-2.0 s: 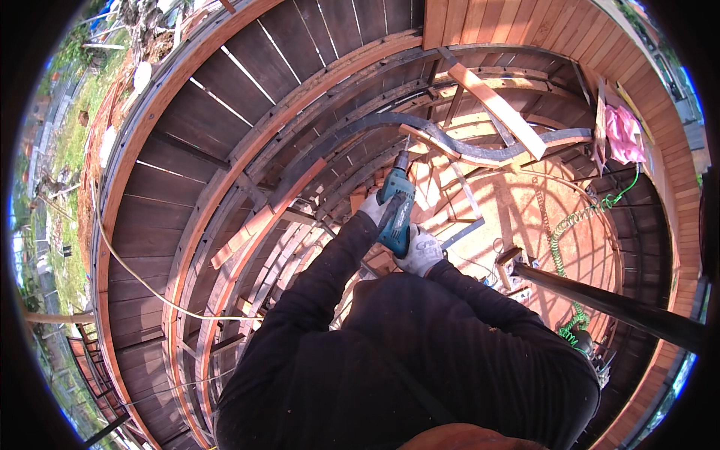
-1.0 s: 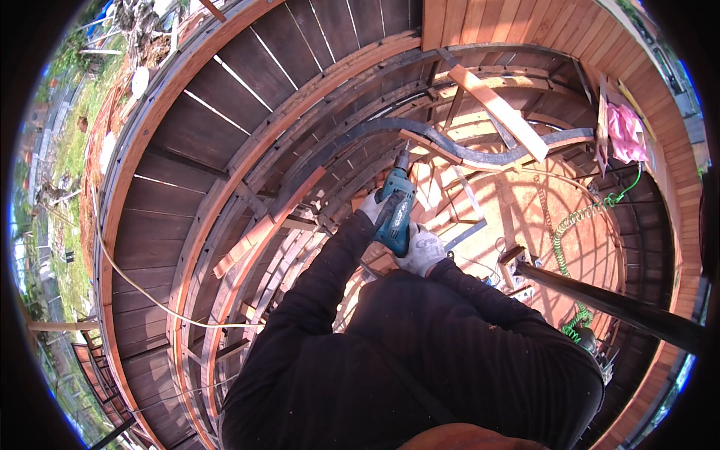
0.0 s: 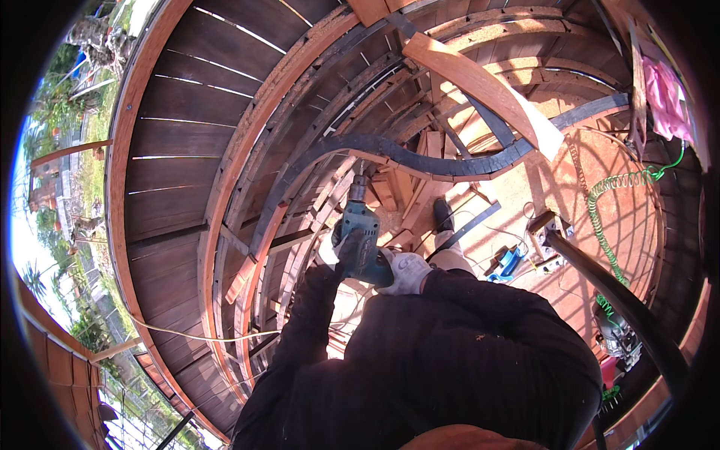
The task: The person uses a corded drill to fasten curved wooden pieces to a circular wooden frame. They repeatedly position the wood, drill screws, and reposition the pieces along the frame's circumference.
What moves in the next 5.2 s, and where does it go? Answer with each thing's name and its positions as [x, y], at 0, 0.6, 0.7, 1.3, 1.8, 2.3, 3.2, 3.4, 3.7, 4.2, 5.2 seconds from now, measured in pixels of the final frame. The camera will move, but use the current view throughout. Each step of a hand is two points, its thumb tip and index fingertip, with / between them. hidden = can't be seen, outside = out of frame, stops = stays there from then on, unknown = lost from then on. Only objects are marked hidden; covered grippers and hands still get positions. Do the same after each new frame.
teal corded drill: [359, 231] [358, 233] [357, 235] [346, 260] [335, 305] [336, 314] [388, 233] [382, 224] stops
left hand: [359, 230]/[364, 218] [357, 231]/[356, 221] [359, 230]/[353, 217] [363, 265]/[345, 257] [343, 302]/[330, 299] [344, 308]/[331, 305] [396, 217]/[393, 203] [387, 201]/[383, 192] [384, 198]/[382, 189] [386, 199]/[381, 188] [383, 202]/[378, 193]
right hand: [381, 289]/[382, 251] [381, 290]/[384, 258] [380, 290]/[384, 257] [385, 263]/[380, 242] [371, 118]/[356, 117] [361, 115]/[359, 110] [410, 282]/[417, 240] [400, 278]/[409, 239] [394, 276]/[404, 236] [394, 274]/[404, 235] [386, 278]/[398, 243]

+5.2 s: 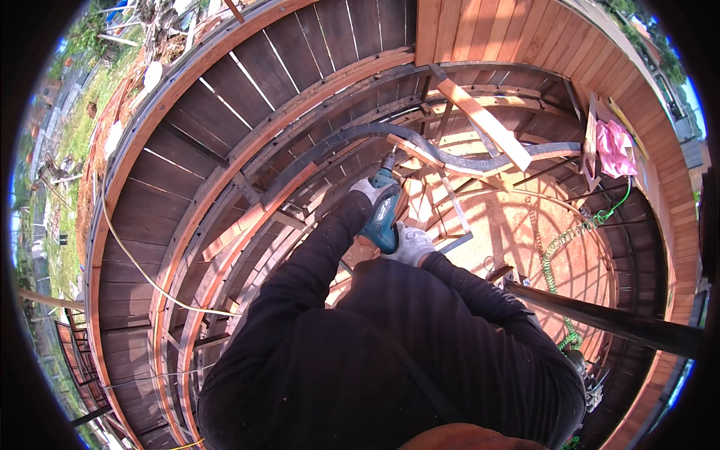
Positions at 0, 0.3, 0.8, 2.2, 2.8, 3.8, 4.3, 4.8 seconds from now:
teal corded drill: [382, 206] [381, 203] [378, 210] hidden hidden [440, 241] [477, 213] [484, 148]
left hand: [395, 186]/[385, 187] [393, 182]/[383, 183] [391, 195]/[384, 191] outside outside [455, 235]/[445, 231] [500, 218]/[462, 216] [489, 152]/[464, 136]

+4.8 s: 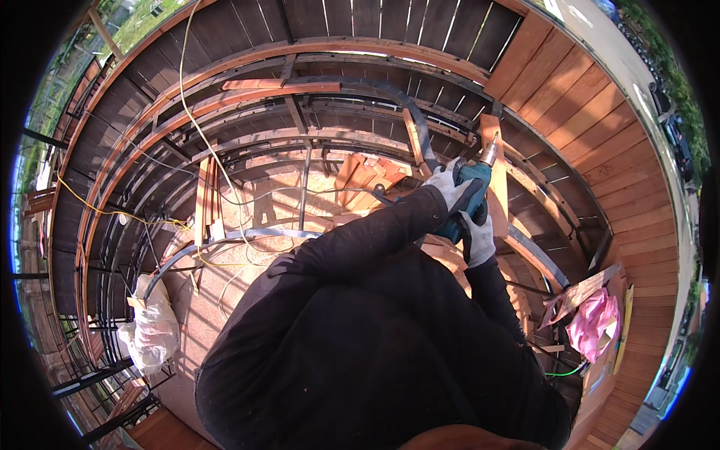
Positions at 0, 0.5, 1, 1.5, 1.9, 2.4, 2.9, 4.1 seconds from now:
teal corded drill: [470, 189] [492, 199] [492, 198] [496, 207] [494, 208] [485, 196] stops
short narrow wooden strip: [253, 84] [253, 84] [253, 84] [253, 84] [256, 83] [341, 81] [376, 116] [387, 105]
left hand: [471, 194]/[464, 166] [495, 206]/[481, 178] [481, 209]/[481, 196] [295, 98]/[287, 83] [269, 88]/[278, 74] [357, 108]/[366, 85] [370, 135]/[373, 128] [380, 100]/[385, 101]
right hand: [458, 217]/[465, 194] [497, 208]/[500, 206] [491, 205]/[505, 190] [488, 221]/[513, 205] [482, 230]/[514, 214] [480, 202]/[494, 193] [411, 175]/[418, 161] [412, 163]/[442, 141]

